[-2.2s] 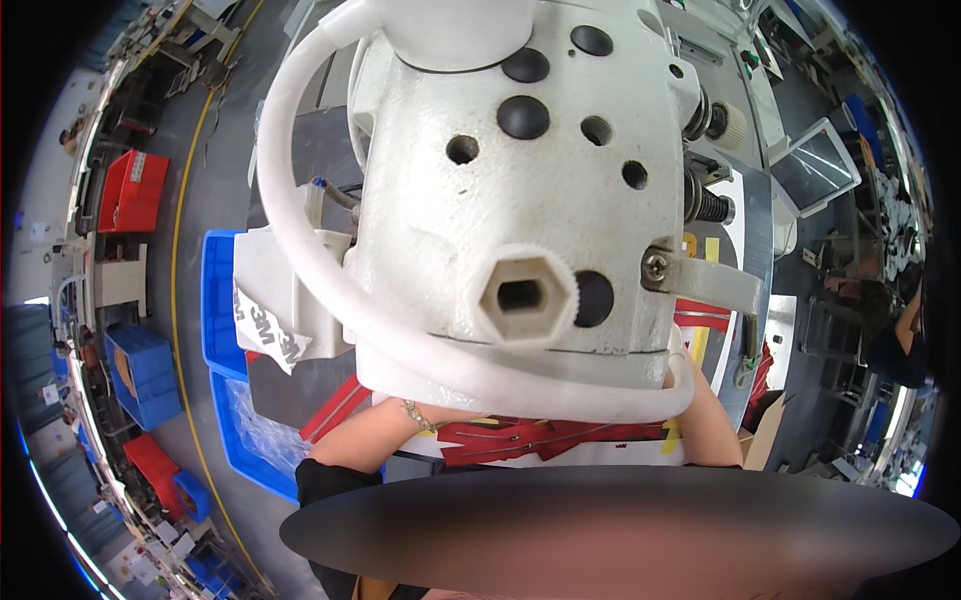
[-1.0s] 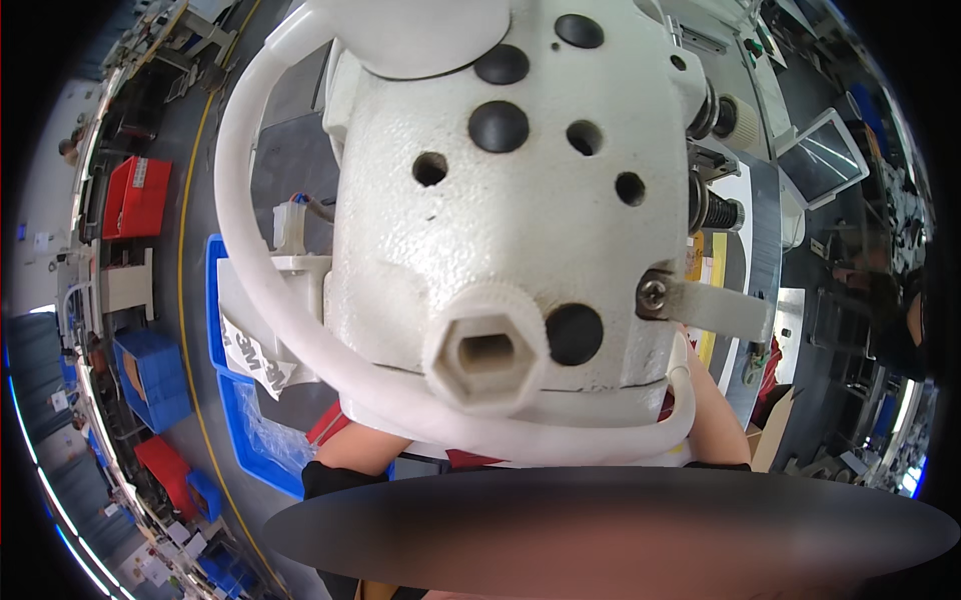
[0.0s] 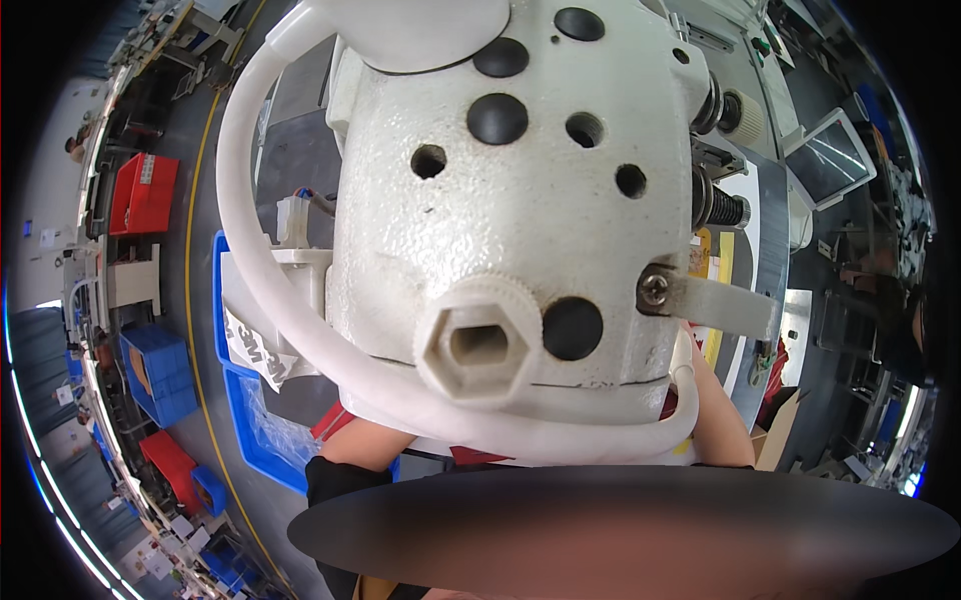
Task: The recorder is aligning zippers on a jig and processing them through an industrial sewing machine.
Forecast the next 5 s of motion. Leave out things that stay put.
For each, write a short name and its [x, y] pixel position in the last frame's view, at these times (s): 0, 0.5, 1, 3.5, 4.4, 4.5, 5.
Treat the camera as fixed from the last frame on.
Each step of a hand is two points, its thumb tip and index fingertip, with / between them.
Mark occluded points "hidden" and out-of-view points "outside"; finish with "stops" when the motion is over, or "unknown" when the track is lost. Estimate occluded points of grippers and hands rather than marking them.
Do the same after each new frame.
left hand: [515, 388]/[532, 350] [516, 387]/[537, 348] [522, 381]/[548, 344] [529, 389]/[543, 353] [545, 403]/[554, 348] stops

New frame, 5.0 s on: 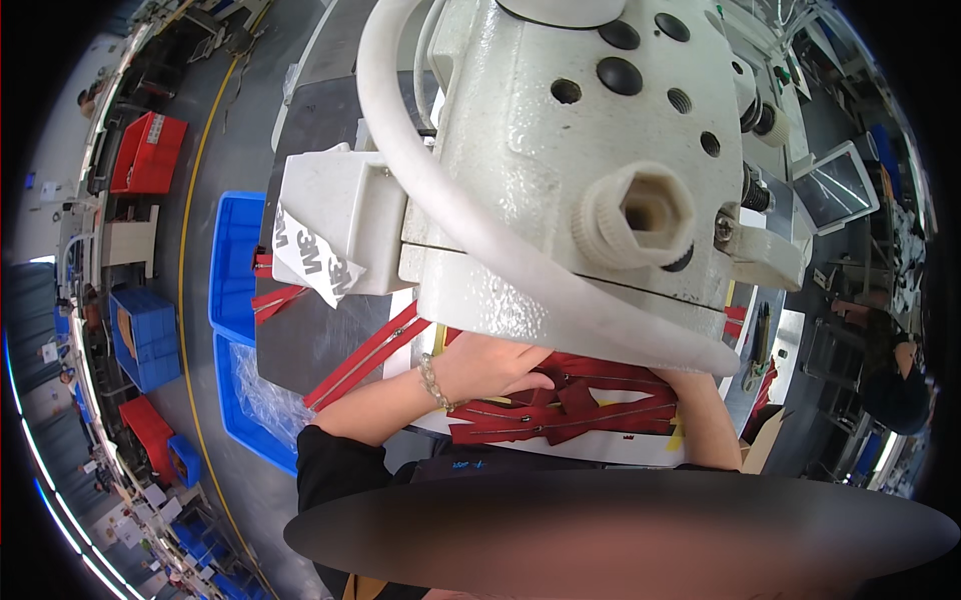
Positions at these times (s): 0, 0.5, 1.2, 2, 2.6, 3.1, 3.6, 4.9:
red zipper with end tab: [734, 321] [734, 321] [734, 321] [734, 321] [734, 321] [682, 324] [676, 323] [661, 321]
left hand: [548, 386]/[559, 337] [548, 385]/[563, 334] [550, 387]/[561, 337] [549, 384]/[559, 335] [553, 377]/[560, 332] [533, 326]/[537, 296] [526, 304]/[544, 279] [527, 296]/[550, 284]
right hand: [629, 317]/[614, 295] [630, 320]/[616, 302] [628, 322]/[615, 301] [625, 320]/[618, 299] [612, 319]/[599, 303] [584, 316]/[580, 296] [587, 316]/[583, 297] [566, 313]/[561, 283]

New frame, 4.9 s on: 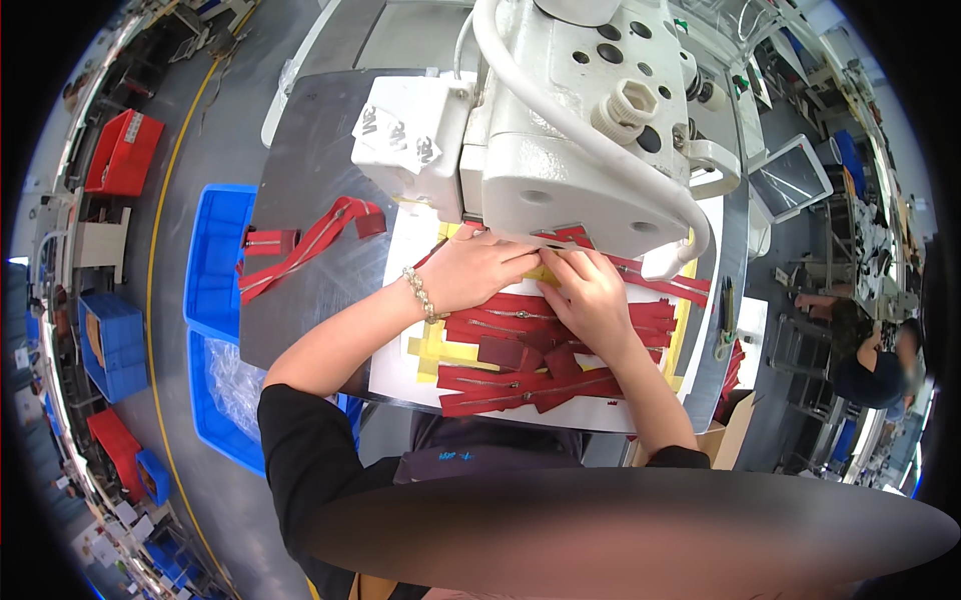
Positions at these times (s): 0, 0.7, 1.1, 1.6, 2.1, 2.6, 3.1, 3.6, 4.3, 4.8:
red zipper with end tab: [638, 274] [629, 270] [628, 269] [627, 269] [627, 266] [626, 266] [628, 267] [641, 261] [640, 247] [634, 267]
left hand: [510, 273]/[531, 262] [512, 272]/[520, 257] [509, 277]/[514, 243] [506, 272]/[523, 248] [506, 267]/[525, 245] [507, 268]/[523, 244] [501, 266]/[519, 244] [493, 255]/[495, 226] [504, 247]/[509, 194] [500, 266]/[488, 216]
right hand: [547, 287]/[543, 256] [541, 277]/[544, 251] [541, 276]/[543, 249] [542, 275]/[544, 251] [543, 273]/[544, 252] [543, 275]/[545, 251] [546, 283]/[548, 264] [545, 271]/[547, 258] [552, 260]/[557, 246] [548, 282]/[554, 267]

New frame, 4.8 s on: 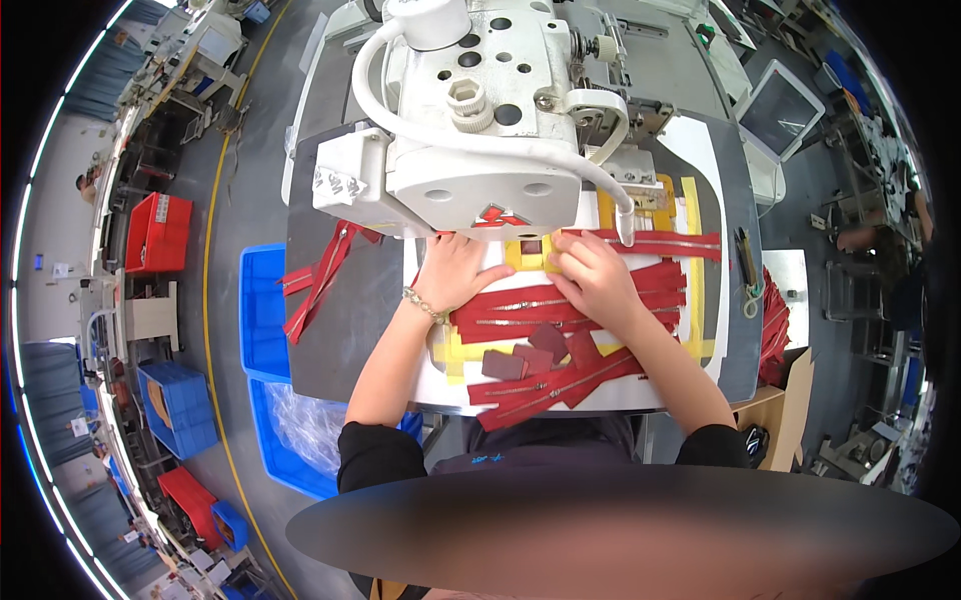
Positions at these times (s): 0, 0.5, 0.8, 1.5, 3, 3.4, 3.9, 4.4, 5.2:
red zipper with end tab: [637, 242] [632, 247] [631, 245] [624, 248] [603, 265] [564, 315] [529, 323] stops
small maroon leather tab: [548, 340] [548, 340] [548, 340] [548, 340] [548, 340] [531, 346] hidden hidden [528, 253]
left hand: [510, 269]/[490, 226] [509, 276]/[492, 227] [512, 273]/[493, 224] [500, 264]/[493, 230] [505, 263]/[508, 238] [532, 294]/[519, 264] [517, 275]/[527, 244] [523, 276]/[518, 243] [524, 272]/[525, 248]
right hand: [555, 274]/[556, 258] [560, 279]/[558, 263] [560, 277]/[557, 262] [572, 212]/[585, 180] [563, 258]/[558, 272] [562, 330]/[557, 352] [562, 281]/[554, 278] [542, 276]/[524, 255] [546, 256]/[543, 251]

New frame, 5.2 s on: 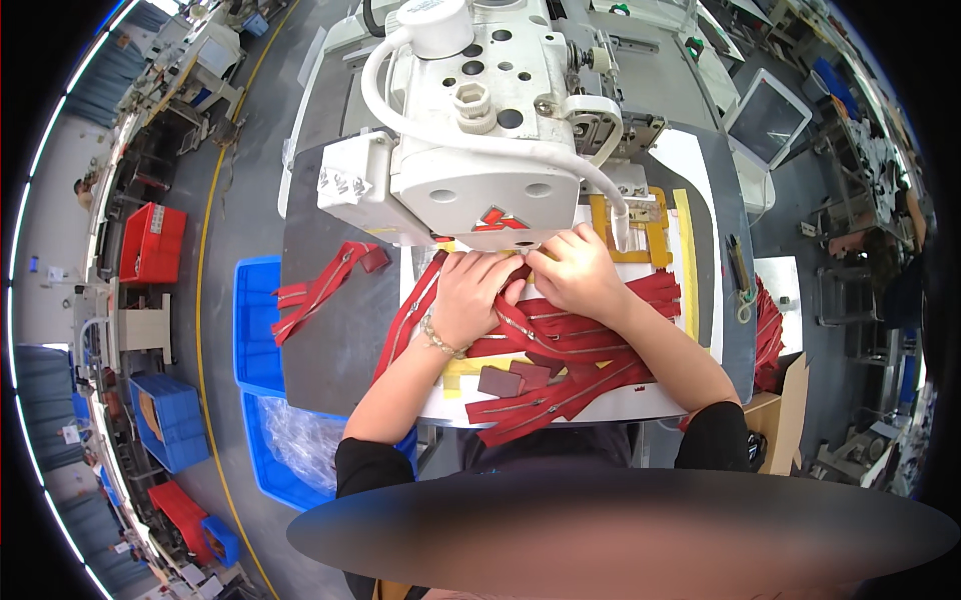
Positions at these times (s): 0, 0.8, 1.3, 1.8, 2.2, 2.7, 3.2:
red zipper with end tab: [526, 333] [528, 331] [525, 328] [504, 334] [454, 350] [425, 358] [392, 365]
red zipper with end tab: [405, 319] [405, 319] [405, 319] [405, 319] [405, 319] [392, 337] [378, 354]
left hand: [519, 283]/[520, 259] [514, 279]/[518, 264] [491, 283]/[510, 268] [492, 290]/[501, 271] [455, 326]/[467, 327] [465, 358]/[465, 314] [403, 381]/[410, 348]
right hand: [541, 267]/[538, 263] [533, 286]/[535, 275] [541, 257]/[544, 256] [528, 279]/[532, 272] stops

